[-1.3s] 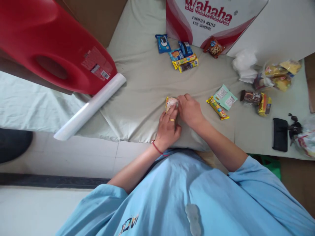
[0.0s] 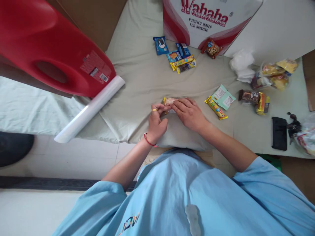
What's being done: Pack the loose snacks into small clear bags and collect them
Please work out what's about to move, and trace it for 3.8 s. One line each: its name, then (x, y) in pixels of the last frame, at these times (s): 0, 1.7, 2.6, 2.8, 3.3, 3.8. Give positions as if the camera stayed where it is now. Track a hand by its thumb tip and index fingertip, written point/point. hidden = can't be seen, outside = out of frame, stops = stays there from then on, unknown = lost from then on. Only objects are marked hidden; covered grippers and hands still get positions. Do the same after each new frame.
wrapped bundle of yellow snack bars: (173, 103) hidden (249, 112) stops
clear plastic wrap sheet: hidden hidden hidden (242, 62) (263, 62) (196, 122)
left hand: (167, 120)/(164, 108) (177, 119)/(176, 118) (154, 123)/(157, 124) (154, 124)/(157, 124) (156, 120)/(159, 121) (195, 113)/(191, 110)

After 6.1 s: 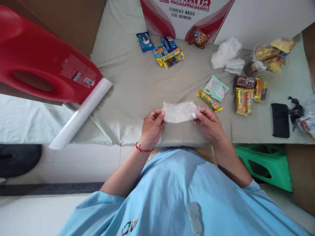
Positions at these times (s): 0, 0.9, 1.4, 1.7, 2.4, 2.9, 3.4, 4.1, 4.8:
clear plastic wrap sheet: (180, 112) (173, 115) (169, 109) (175, 112) (172, 107) (167, 107) (158, 105) (168, 112) (168, 112)
left hand: (167, 111)/(162, 114) (163, 114)/(165, 117) (156, 108)/(150, 105) (148, 106)/(140, 101) (163, 104)/(159, 108) (155, 105)/(157, 118) (131, 100)/(138, 113) (108, 123)/(99, 120) (147, 105)/(148, 93)
right hand: (197, 113)/(197, 115) (178, 115)/(175, 109) (181, 119)/(176, 121) (188, 128)/(179, 129) (189, 130)/(184, 126) (190, 107)/(189, 105) (171, 95)/(169, 97) (203, 126)/(196, 123) (208, 104)/(206, 98)

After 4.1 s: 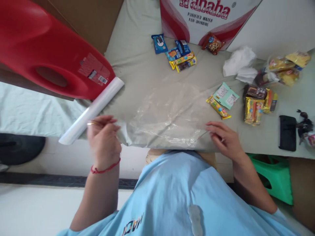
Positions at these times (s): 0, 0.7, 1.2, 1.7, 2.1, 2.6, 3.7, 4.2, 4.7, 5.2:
clear plastic wrap sheet: (166, 117) (166, 117) (166, 117) (166, 117) (166, 117) (166, 117) (166, 117) (166, 117) (176, 110) (175, 106)
yellow snack bar: (219, 108) (216, 105) (207, 68) (184, 67) (195, 65) (192, 105) (172, 120) (177, 121) stops
bunch of yellow and brown snack bars: (184, 62) (184, 62) (184, 62) (183, 64) (193, 62) (192, 99) (169, 114) (178, 112) stops
left hand: (119, 123)/(111, 120) (157, 108)/(158, 96) (162, 105)/(164, 93) (161, 105)/(163, 95) (162, 106)/(163, 94) (160, 109)/(160, 96) (159, 109)/(158, 96) (148, 122)/(158, 115) (151, 134)/(153, 126) (133, 109)/(129, 104)
right hand: (212, 133)/(205, 130) (217, 111)/(215, 105) (209, 73)/(205, 68) (189, 71)/(185, 60) (200, 75)/(198, 67) (197, 111)/(193, 98) (177, 125)/(173, 110) (196, 140)/(190, 138) (199, 118)/(198, 119) (201, 112)/(202, 116)

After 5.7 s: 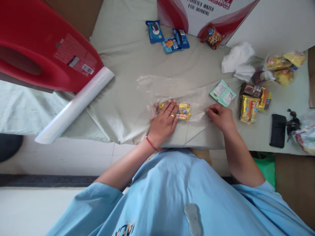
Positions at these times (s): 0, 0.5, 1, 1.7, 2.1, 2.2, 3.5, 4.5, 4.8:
clear plastic wrap sheet: (177, 98) (171, 99) (169, 99) (172, 110) (171, 112) (172, 112) (181, 112) (173, 107) (170, 108)
yellow snack bar: (180, 117) (180, 117) (180, 117) (169, 114) (169, 115) (168, 116) (180, 116) (169, 111) (169, 112)
bunch of yellow and brown snack bars: (179, 109) (179, 109) (179, 109) (172, 109) (172, 110) (172, 110) (178, 108) (173, 105) (170, 105)
left hand: (178, 117)/(181, 105) (175, 117)/(179, 103) (172, 116)/(175, 100) (155, 109)/(146, 95) unknown
right hand: (207, 109)/(207, 111) (173, 89)/(174, 75) (176, 89)/(175, 90) (174, 120)/(166, 121) (170, 122)/(164, 122) (170, 123)/(164, 122) (196, 116)/(201, 110) (171, 117)/(170, 112) (176, 116)/(170, 110)

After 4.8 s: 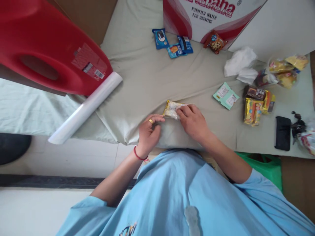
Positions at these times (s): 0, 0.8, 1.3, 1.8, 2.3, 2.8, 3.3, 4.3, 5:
clear plastic wrap sheet: (175, 110) (217, 121) (241, 117) (237, 118) stops
yellow snack bar: (173, 114) (210, 122) (234, 117) stops
bunch of yellow and brown snack bars: (175, 108) (218, 121) (243, 115) (239, 118) stops
clear plastic wrap sheet: (231, 66) (231, 66) (231, 66) (231, 66) (231, 66) (193, 98) (187, 96) (191, 107) (183, 95)
left hand: (157, 126)/(164, 122) (205, 126)/(201, 115) (193, 125)/(194, 124) (157, 110)/(156, 101) (156, 112)/(156, 104) (188, 94)/(185, 101) (182, 92)/(176, 97) (188, 99)/(184, 100) (175, 89)/(170, 92)
right hand: (180, 118)/(174, 112) (216, 125)/(215, 115) (238, 120)/(244, 113) (243, 121)/(243, 119) (229, 69)/(232, 69) (195, 99)/(196, 99) (194, 99)/(195, 103) (203, 106)/(202, 110) (196, 100)/(197, 101)

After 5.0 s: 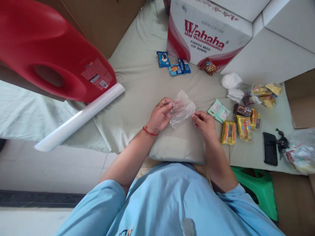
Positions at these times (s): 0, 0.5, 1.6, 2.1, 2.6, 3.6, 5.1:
clear plastic wrap sheet: (182, 109) (182, 107) (188, 122) (188, 120) (192, 116) (187, 118) (181, 123)
left hand: (174, 103)/(170, 105) (171, 100)/(167, 103) (166, 98)/(162, 101) (171, 101)/(169, 99) (180, 107)/(181, 108) (184, 113)/(183, 114) (167, 115)/(166, 103)
right hand: (192, 114)/(194, 114) (191, 112)/(189, 118) (212, 141)/(211, 140) (196, 109)/(196, 113) (204, 108)/(204, 112) (182, 114)/(185, 113) (209, 117)/(208, 118)

